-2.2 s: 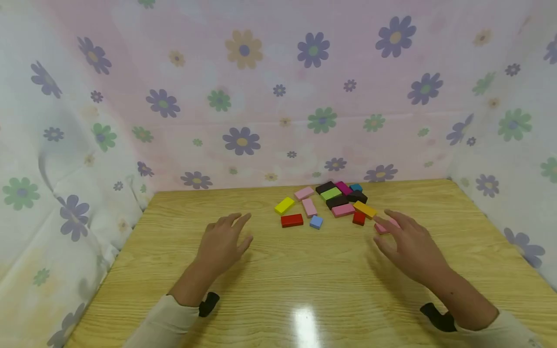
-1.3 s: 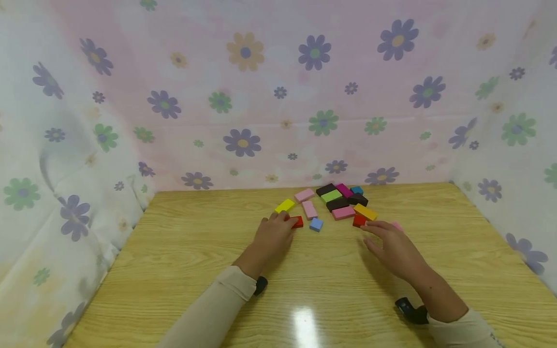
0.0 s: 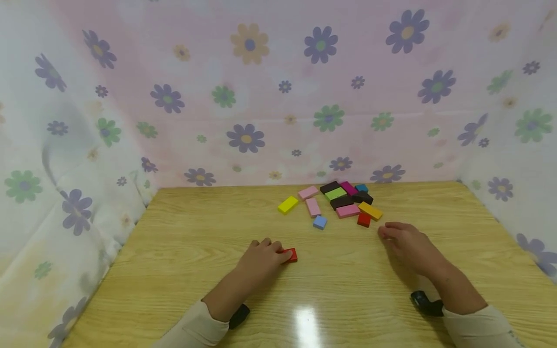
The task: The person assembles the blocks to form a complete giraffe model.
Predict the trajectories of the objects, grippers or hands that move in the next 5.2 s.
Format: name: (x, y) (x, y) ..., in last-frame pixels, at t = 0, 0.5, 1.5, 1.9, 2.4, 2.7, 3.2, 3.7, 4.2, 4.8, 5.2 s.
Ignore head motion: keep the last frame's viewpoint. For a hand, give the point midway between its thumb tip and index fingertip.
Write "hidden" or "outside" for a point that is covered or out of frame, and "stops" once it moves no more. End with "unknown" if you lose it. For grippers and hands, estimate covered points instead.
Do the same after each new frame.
long red block: (287, 256) (281, 265) (281, 265) (281, 264) (283, 266) (285, 266) stops
pink rectangular block: (388, 233) (386, 234) (334, 259) (301, 275) (289, 279) (288, 279) (287, 279) (285, 283) stops
left hand: (289, 260) (282, 270) (281, 271) (281, 271) (283, 271) (285, 276) (287, 281) (285, 283) (285, 285) (287, 290) (286, 290)
right hand: (386, 238) (386, 240) (337, 262) (307, 280) (299, 284) (299, 284) (298, 280) (295, 284) (295, 286) (301, 273) (341, 229)

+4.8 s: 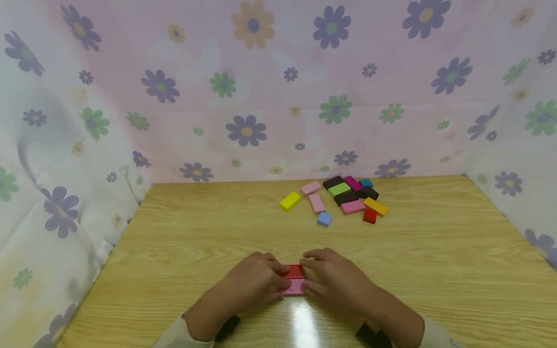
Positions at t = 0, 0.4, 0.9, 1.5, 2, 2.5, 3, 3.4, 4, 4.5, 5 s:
pink rectangular block: (352, 206) (352, 206) (350, 206) (348, 209) (347, 212) (349, 219) (333, 243) (318, 272) (319, 285) stops
right hand: (308, 275) (348, 227) (358, 213) (355, 217) (355, 221) (350, 222) (335, 249) (324, 280) (322, 294) (321, 294) (329, 266)

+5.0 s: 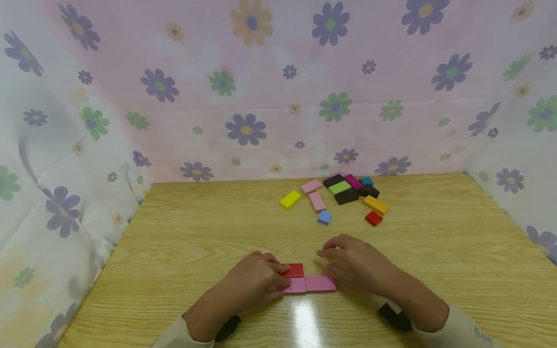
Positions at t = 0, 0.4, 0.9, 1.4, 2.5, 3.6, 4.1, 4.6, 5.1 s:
orange rectangular block: (376, 205) (376, 205) (375, 204) (376, 204) (363, 204) (318, 265) stops
right hand: (329, 264) (361, 224) (383, 207) (382, 207) (367, 209) (324, 270) (321, 281) stops

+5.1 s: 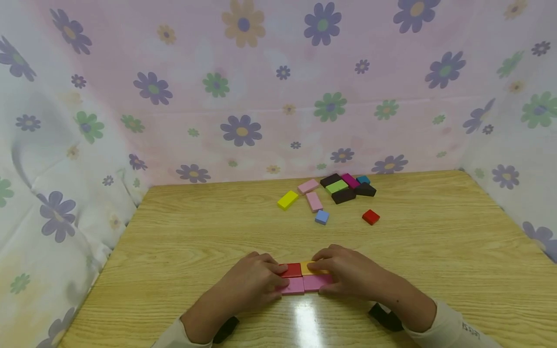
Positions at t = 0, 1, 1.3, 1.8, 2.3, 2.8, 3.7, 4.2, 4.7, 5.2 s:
black rectangular block: (344, 195) (344, 195) (344, 195) (340, 196) (341, 197) (340, 205) (331, 265) (309, 311) (299, 324) (288, 316)
right hand: (320, 282) (347, 216) (352, 209) (352, 203) (349, 204) (347, 208) (332, 269) (312, 323) (303, 339) (293, 328)

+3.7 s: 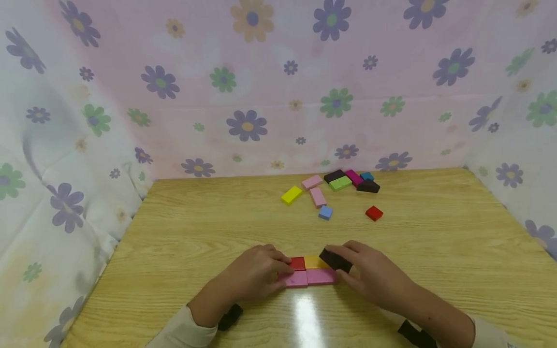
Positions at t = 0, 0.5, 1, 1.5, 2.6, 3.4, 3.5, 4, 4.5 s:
black rectangular block: (335, 260) (313, 305) (303, 317) (293, 309) (288, 304) stops
right hand: (337, 264) (316, 316) (307, 331) (297, 321) (301, 292) (321, 202) (318, 199) stops

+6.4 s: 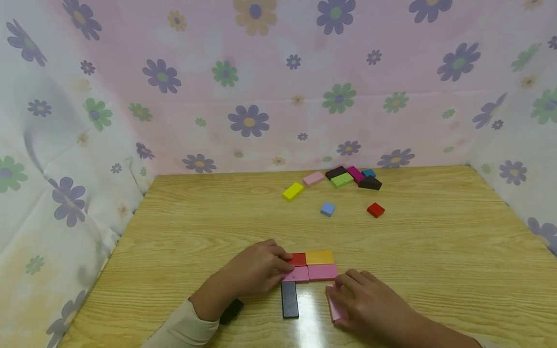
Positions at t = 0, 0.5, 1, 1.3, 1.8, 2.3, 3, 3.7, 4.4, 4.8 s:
small light blue square block: (327, 209) (327, 209) (327, 209) (327, 209) (327, 208) (328, 209) (324, 222) (295, 308) (290, 326) (292, 327)
right hand: (335, 309) (336, 306) (339, 248) (335, 214) (332, 210) (332, 210) (330, 226) (300, 316) (293, 332) (297, 337)

